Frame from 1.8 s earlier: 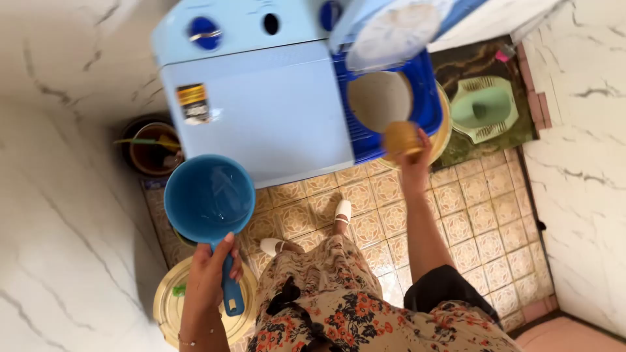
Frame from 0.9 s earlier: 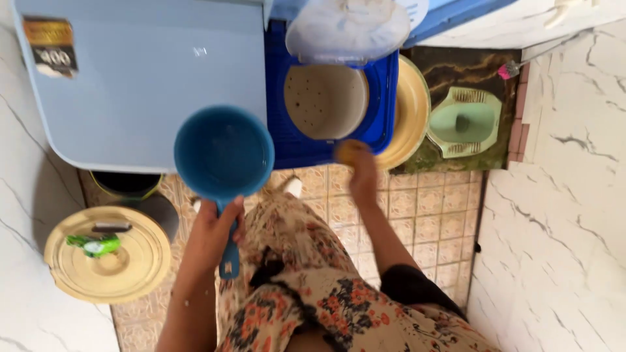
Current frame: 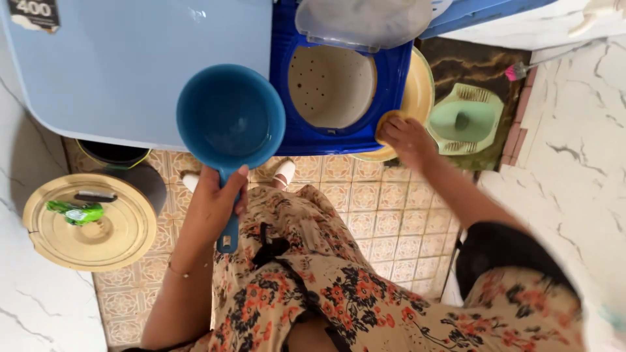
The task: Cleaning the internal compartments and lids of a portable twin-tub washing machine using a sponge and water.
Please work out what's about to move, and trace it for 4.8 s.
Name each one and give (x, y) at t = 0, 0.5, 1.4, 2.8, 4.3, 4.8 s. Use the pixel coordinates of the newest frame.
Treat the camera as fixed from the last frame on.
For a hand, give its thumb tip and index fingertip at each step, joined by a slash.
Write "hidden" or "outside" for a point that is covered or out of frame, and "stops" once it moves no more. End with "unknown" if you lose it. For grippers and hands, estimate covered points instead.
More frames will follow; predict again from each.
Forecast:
blue plastic water dipper: (231, 118) (236, 115) (228, 112) (223, 105) (215, 107) (207, 122)
yellow-brown sponge: (390, 125) (391, 133) (310, 155) (346, 157) (354, 126) (313, 77)
left hand: (245, 171)/(239, 170) (249, 171)/(241, 158) (241, 165)/(234, 151) (236, 160)/(228, 150) (228, 158)/(220, 148) (221, 174)/(213, 160)
right hand: (398, 142)/(382, 133) (390, 148)/(383, 135) (314, 169)/(308, 163) (341, 174)/(339, 155) (358, 137)/(353, 126) (255, 105)/(253, 97)

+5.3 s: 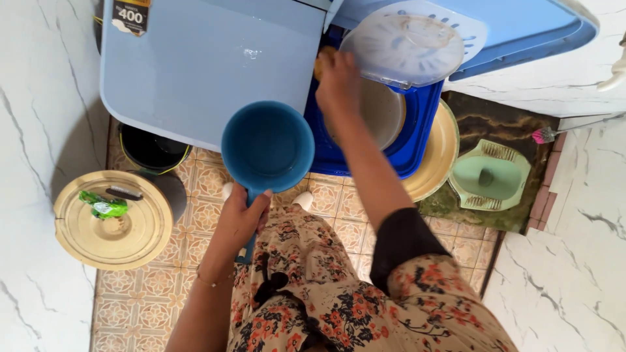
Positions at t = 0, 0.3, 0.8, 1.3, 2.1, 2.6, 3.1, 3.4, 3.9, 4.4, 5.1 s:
blue plastic water dipper: (267, 148) (278, 150) (294, 155) (309, 157) (295, 140) (292, 138) (304, 140) (305, 130) (310, 131) (310, 127) (310, 121)
yellow-brown sponge: (323, 64) (356, 104) (416, 178) (453, 110) (378, 82) (369, 80) (349, 76) (358, 88) (380, 96) (378, 70) (365, 69)
translucent hinged inner spin lid: (403, 50) (399, 50) (352, 117) stops
white slotted spin cap: (445, 29) (445, 29) (445, 29) (449, 74) (392, 144) stops
left hand: (270, 194)/(263, 192) (274, 193)/(271, 184) (283, 196)/(279, 178) (294, 196)/(289, 174) (291, 183)/(286, 169) (287, 180)/(280, 158) (296, 180)/(281, 148) (298, 171)/(285, 144) (301, 168)/(290, 141) (299, 166)/(293, 156) (297, 159)/(287, 154)
right hand: (325, 71)/(324, 51) (428, 59)/(455, 14) (419, 156)/(413, 153) (450, 99)/(487, 63) (365, 95)/(381, 83) (356, 113)/(354, 88) (353, 82)/(359, 63) (352, 111)/(348, 92) (372, 118)/(370, 100) (378, 86)/(382, 71) (371, 87)/(369, 71)

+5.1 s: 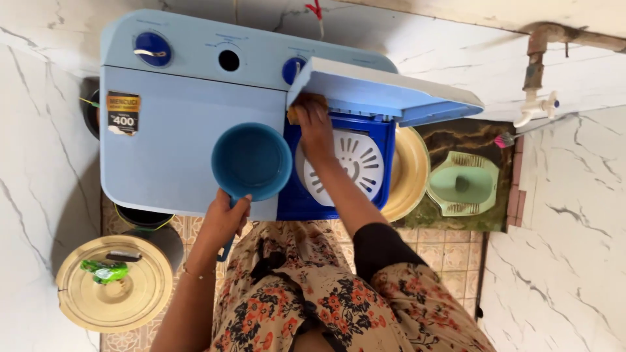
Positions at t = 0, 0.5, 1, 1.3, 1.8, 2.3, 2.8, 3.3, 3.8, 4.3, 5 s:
blue plastic water dipper: (251, 162) (283, 156) stops
yellow-brown sponge: (304, 107) (397, 119) (452, 93) (422, 110) (405, 117) (463, 98) (485, 109) (483, 116) (424, 74) (387, 65) (383, 71)
light blue hinged outer spin lid: (381, 94) (381, 94) (400, 78) (400, 82) (399, 81) (403, 85) (404, 83) (401, 86) (405, 78) (412, 81) (407, 77)
left hand: (250, 197)/(244, 194) (241, 163)/(174, 143) (374, 66)/(380, 38) (378, 64)/(375, 48) (379, 63)/(375, 48) (385, 62)/(383, 51) (383, 53)/(353, 56) (381, 51)/(369, 54) (392, 47)/(367, 55) (392, 40)/(365, 53) (388, 41)/(365, 48)
right hand: (314, 120)/(308, 107) (390, 131)/(413, 118) (436, 107)/(464, 107) (414, 119)/(437, 114) (403, 132)/(416, 119) (459, 114)/(470, 106) (492, 126)/(494, 112) (464, 112)/(495, 126) (414, 92)/(418, 72) (364, 85)/(363, 67) (370, 86)/(376, 62)

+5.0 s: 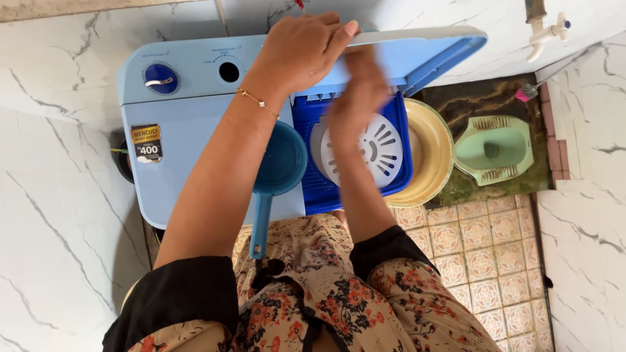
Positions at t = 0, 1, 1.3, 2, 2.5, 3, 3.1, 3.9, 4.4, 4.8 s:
yellow-brown sponge: (358, 59) (375, 66) (302, 98) (319, 91) (398, 83) (243, 153) (249, 145) (330, 79) (305, 75) (339, 54)
light blue hinged outer spin lid: (386, 59) (381, 54) (384, 65) (382, 68) (379, 68) (353, 52) (353, 52) (353, 52) (359, 50) (368, 46)
left hand: (351, 28)/(334, 40) (344, 38)/(337, 41) (351, 57)/(339, 37) (346, 61)/(332, 43) (349, 66)/(336, 48) (219, 153)/(200, 152) (231, 179)/(218, 179) (227, 159)/(200, 141) (322, 23)/(311, 22) (317, 17)/(307, 27)
right hand: (349, 77)/(349, 51) (381, 69)/(397, 69) (301, 88)/(314, 75) (319, 101)/(314, 92) (395, 93)/(397, 79) (258, 162)/(240, 140) (245, 154)/(240, 137) (331, 97)/(338, 83) (300, 84)/(294, 80) (333, 49)/(349, 45)

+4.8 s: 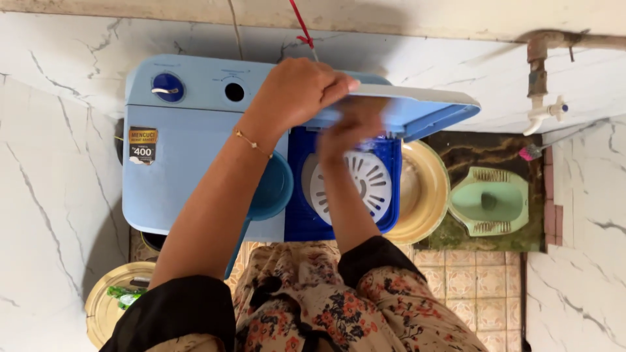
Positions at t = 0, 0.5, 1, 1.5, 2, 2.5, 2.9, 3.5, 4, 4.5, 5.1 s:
blue plastic water dipper: (272, 186) (272, 186) (272, 186) (272, 186) (272, 186) (272, 186) (272, 186) (248, 200) (250, 201) (252, 196) (260, 194)
yellow-brown sponge: (363, 110) (438, 110) (473, 152) (431, 96) (417, 145) (317, 147) (384, 155) (384, 155) (390, 182) (386, 212) (381, 151)
light blue hinged outer spin lid: (391, 108) (380, 107) (384, 111) (366, 115) (365, 117) (339, 133) stops
left hand: (352, 86)/(340, 90) (352, 86)/(344, 86) (353, 112)/(345, 85) (327, 101)/(338, 89) (323, 103)/(326, 91) (233, 188)/(207, 164) (247, 243)/(221, 216) (245, 242)/(229, 223) (253, 239)/(227, 224) (255, 236)/(232, 224) (262, 231)/(238, 217)
right hand: (358, 104)/(373, 104) (434, 103)/(450, 104) (467, 164)/(492, 154) (432, 104)/(428, 93) (422, 145)/(425, 141) (323, 166)/(320, 152) (381, 163)/(375, 153) (390, 160)/(387, 151) (398, 185)/(395, 178) (393, 216)/(390, 204) (383, 158)/(387, 150)

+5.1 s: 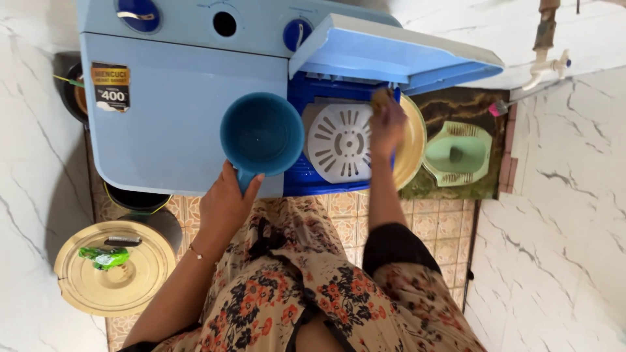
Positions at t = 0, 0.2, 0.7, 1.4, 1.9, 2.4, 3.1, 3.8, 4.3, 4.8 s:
blue plastic water dipper: (261, 135) (260, 131) (265, 135) (291, 129) (328, 114) (202, 174) (108, 161) (174, 143) (173, 145) (227, 142)
yellow-brown sponge: (381, 99) (346, 86) (318, 91) (343, 133) (401, 151) (451, 165) (420, 143) (387, 120) (363, 135) (340, 160)
left hand: (261, 177)/(231, 161) (260, 174)/(231, 161) (264, 177)/(234, 160) (298, 179)/(283, 168) (313, 172)/(309, 161) (212, 221)/(211, 205) (146, 187)/(151, 185) (190, 190)/(185, 188) (189, 192)/(184, 196) (235, 188)/(227, 188)
right hand: (383, 106)/(388, 99) (345, 83)/(350, 75) (321, 92)/(323, 85) (358, 119)/(340, 112) (357, 102)/(345, 95) (471, 157)/(452, 155) outside/(487, 348) (383, 130)/(398, 105) (372, 143)/(364, 134) (349, 170)/(346, 158)

